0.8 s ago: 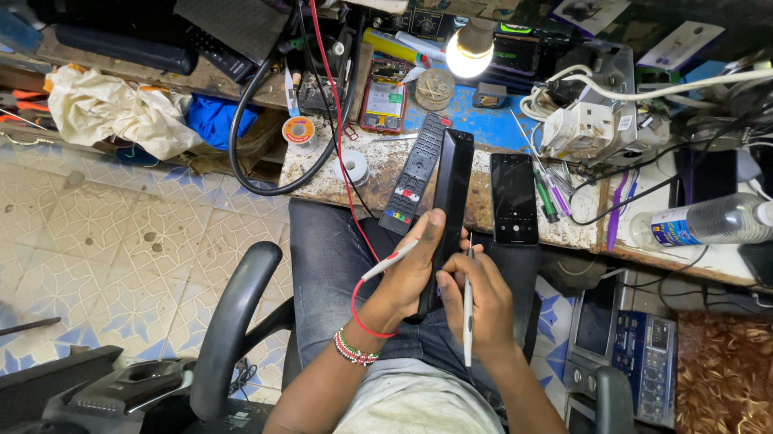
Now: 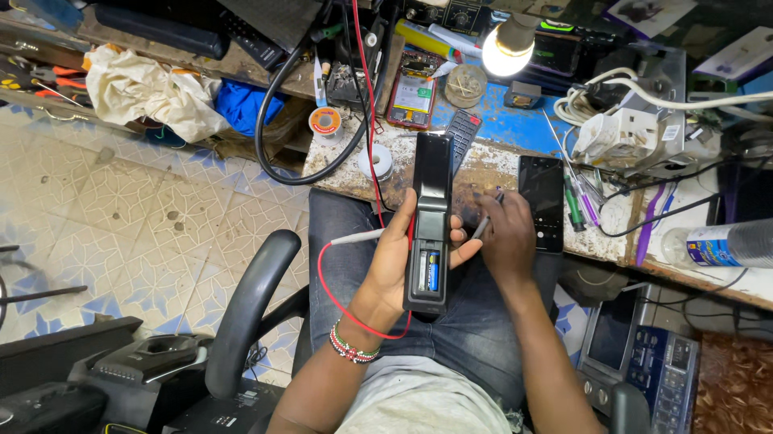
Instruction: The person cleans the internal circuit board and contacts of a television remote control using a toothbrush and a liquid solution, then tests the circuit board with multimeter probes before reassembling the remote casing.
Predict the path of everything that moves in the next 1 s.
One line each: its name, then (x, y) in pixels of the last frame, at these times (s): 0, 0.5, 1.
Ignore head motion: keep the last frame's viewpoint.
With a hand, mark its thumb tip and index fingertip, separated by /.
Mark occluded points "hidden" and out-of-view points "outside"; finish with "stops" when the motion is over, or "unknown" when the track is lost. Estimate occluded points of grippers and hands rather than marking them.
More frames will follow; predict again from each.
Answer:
black remote with open battery compartment: (430, 223) (448, 211) (448, 212)
multimeter probe with red lead: (360, 236) (374, 247) (378, 257)
multimeter probe with black lead: (483, 223) (477, 325) (458, 325)
left hand: (415, 191)/(456, 214) (437, 199)/(466, 223) (441, 208)/(451, 226)
right hand: (483, 207)/(480, 199) (450, 298)/(452, 277) (449, 295)/(443, 274)

